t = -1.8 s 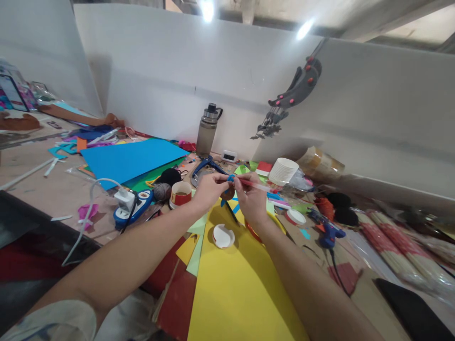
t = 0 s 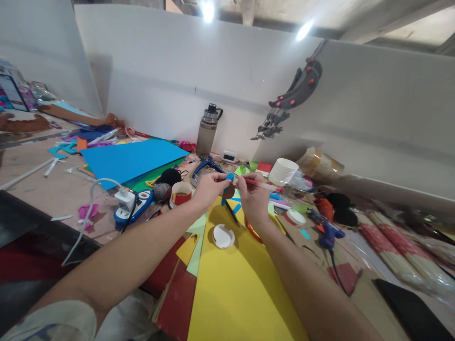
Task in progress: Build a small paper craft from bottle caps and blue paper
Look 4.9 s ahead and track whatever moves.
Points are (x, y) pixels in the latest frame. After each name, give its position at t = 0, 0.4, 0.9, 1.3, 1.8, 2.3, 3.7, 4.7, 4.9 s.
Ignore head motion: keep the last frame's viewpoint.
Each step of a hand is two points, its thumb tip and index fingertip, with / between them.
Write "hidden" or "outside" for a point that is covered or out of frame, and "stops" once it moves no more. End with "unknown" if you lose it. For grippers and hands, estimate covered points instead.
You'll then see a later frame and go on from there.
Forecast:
red pen: (259, 184) (257, 185) (256, 185) (256, 185) (256, 186) (256, 186) (265, 198) stops
cardboard disc with blue paper strip: (229, 185) (229, 185) (230, 185) (230, 186) (230, 186) (230, 186) (242, 183) (242, 185) (242, 189)
left hand: (236, 180)/(235, 179) (238, 181)/(236, 179) (238, 181)/(236, 180) (238, 181)/(236, 180) (238, 181)/(236, 180) (239, 182)/(236, 180) (243, 179)/(240, 182) (245, 191)/(238, 190) (245, 195)/(237, 193)
right hand: (239, 176)/(241, 178) (237, 178)/(239, 180) (237, 178)/(238, 180) (237, 178)/(238, 180) (237, 178)/(238, 180) (237, 178)/(238, 180) (242, 188)/(245, 196) stops

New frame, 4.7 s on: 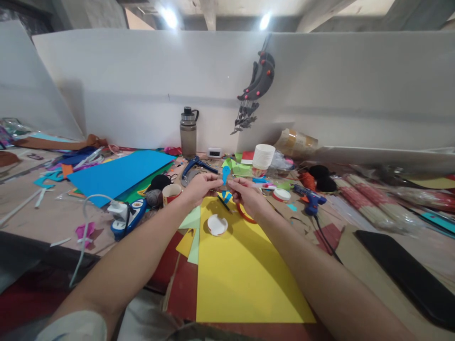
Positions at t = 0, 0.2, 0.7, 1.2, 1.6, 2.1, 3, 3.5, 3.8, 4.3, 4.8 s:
red pen: (247, 185) (248, 184) (248, 186) (260, 183) (252, 190) (253, 188) (255, 188) (253, 194) (249, 195) stops
cardboard disc with blue paper strip: (225, 177) (226, 180) (225, 186) (225, 189) (228, 191) (228, 192) (229, 192) (230, 190) (229, 187) (230, 185) (229, 182)
white paper disc: (217, 224) (217, 224) (217, 224) (217, 224) (217, 224) (217, 227) (220, 187) hidden hidden hidden hidden
left hand: (228, 181)/(223, 183) (229, 185)/(222, 185) (227, 190)/(222, 189) (227, 193)/(221, 192) (228, 198)/(224, 196) (213, 221)/(212, 218) (227, 190)/(225, 193) (230, 192)/(229, 188) (229, 190)/(228, 184) stops
right hand: (227, 180)/(232, 186) (227, 181)/(232, 187) (225, 187)/(233, 193) (241, 179)/(240, 186) (228, 192)/(235, 199) (231, 190)/(237, 197) (230, 191)/(235, 194) (235, 191)/(236, 196) (233, 188)/(235, 193) (232, 186)/(237, 194) (231, 189)/(231, 190)

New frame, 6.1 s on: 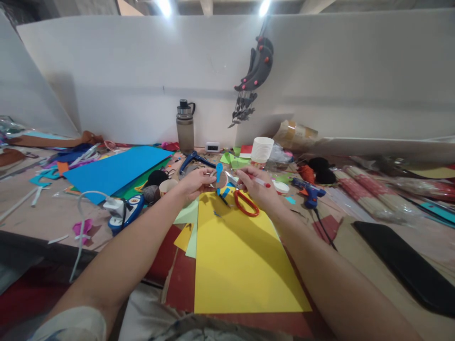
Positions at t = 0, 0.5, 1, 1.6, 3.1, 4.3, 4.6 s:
red pen: (259, 181) (250, 183) (254, 187) (216, 224) stops
cardboard disc with blue paper strip: (221, 177) (223, 179) (207, 167) (204, 166) (194, 156) (208, 161) (208, 160)
left hand: (221, 178)/(218, 174) (226, 184)/(225, 180) (211, 166)/(204, 168) (211, 167)/(203, 168) (197, 154)/(191, 156) (207, 161)/(210, 164) (205, 162)/(209, 164)
right hand: (237, 171)/(235, 176) (227, 178)/(228, 185) (235, 184)/(230, 181) (227, 199)/(218, 199) unknown

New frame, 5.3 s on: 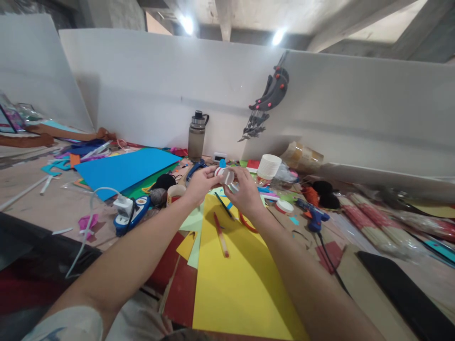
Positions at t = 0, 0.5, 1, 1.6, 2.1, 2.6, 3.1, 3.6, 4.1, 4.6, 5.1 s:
left hand: (228, 175)/(226, 168) (225, 174)/(222, 163) (226, 174)/(223, 162) (228, 178)/(226, 166) (224, 174)/(221, 166) (227, 175)/(227, 167) (229, 176)/(229, 170) (230, 177)/(230, 172) (229, 178)/(229, 174) (233, 183)/(233, 169) (232, 181)/(234, 172)
right hand: (225, 184)/(225, 168) (230, 174)/(230, 164) (230, 173)/(228, 169) (228, 174)/(227, 172) (227, 174)/(226, 169) (235, 175)/(234, 176) (234, 180)/(233, 180) (235, 178)/(231, 181) (233, 175)/(226, 175) (234, 177)/(227, 176) (239, 172)/(232, 171)

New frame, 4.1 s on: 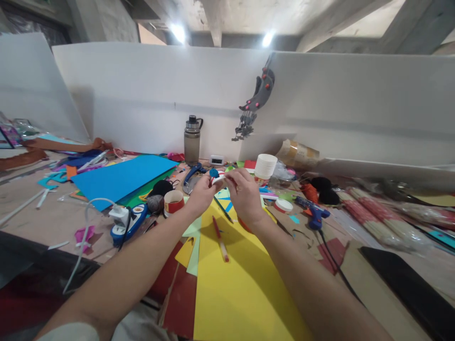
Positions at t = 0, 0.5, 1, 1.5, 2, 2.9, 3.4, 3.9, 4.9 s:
right hand: (228, 177)/(222, 178) (229, 179)/(223, 179) (234, 175)/(227, 174) (234, 175)/(228, 176) (232, 175)/(227, 176) (232, 174)/(231, 175) (228, 177)/(223, 176) (230, 178)/(222, 177) (221, 185)/(220, 187)

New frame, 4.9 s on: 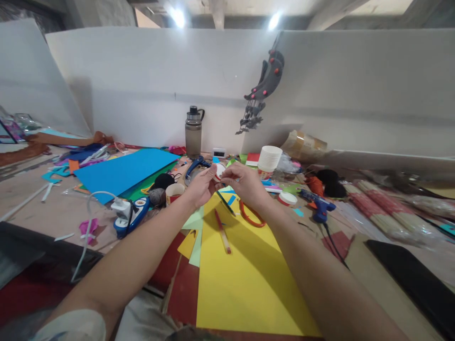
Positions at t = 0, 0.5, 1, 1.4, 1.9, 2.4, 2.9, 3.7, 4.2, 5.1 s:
cardboard disc with blue paper strip: (215, 164) (220, 167) (217, 184) (216, 184) (217, 181) (213, 165) (216, 168) (216, 169) (219, 169) (215, 178)
white cap with red rim: (220, 171) (221, 176) (216, 175) (217, 177) (217, 176) (218, 170) (220, 172) (220, 172) (222, 173) (231, 175)
left hand: (216, 163)/(219, 172) (219, 163)/(226, 176) (212, 165)/(224, 172) (217, 174)/(225, 174) (213, 165)/(225, 173) (224, 172)/(217, 166) (231, 185)/(222, 161) (230, 186)/(221, 163) (232, 185)/(226, 163) (223, 177)/(220, 177)
right hand: (222, 178)/(222, 180) (223, 181)/(223, 185) (224, 176)/(219, 179) (222, 178)/(217, 180) (225, 176)/(220, 178) (225, 178)/(221, 181) (227, 174)/(223, 177) (223, 175)/(225, 179) (224, 175)/(228, 179) (235, 172)/(236, 175)

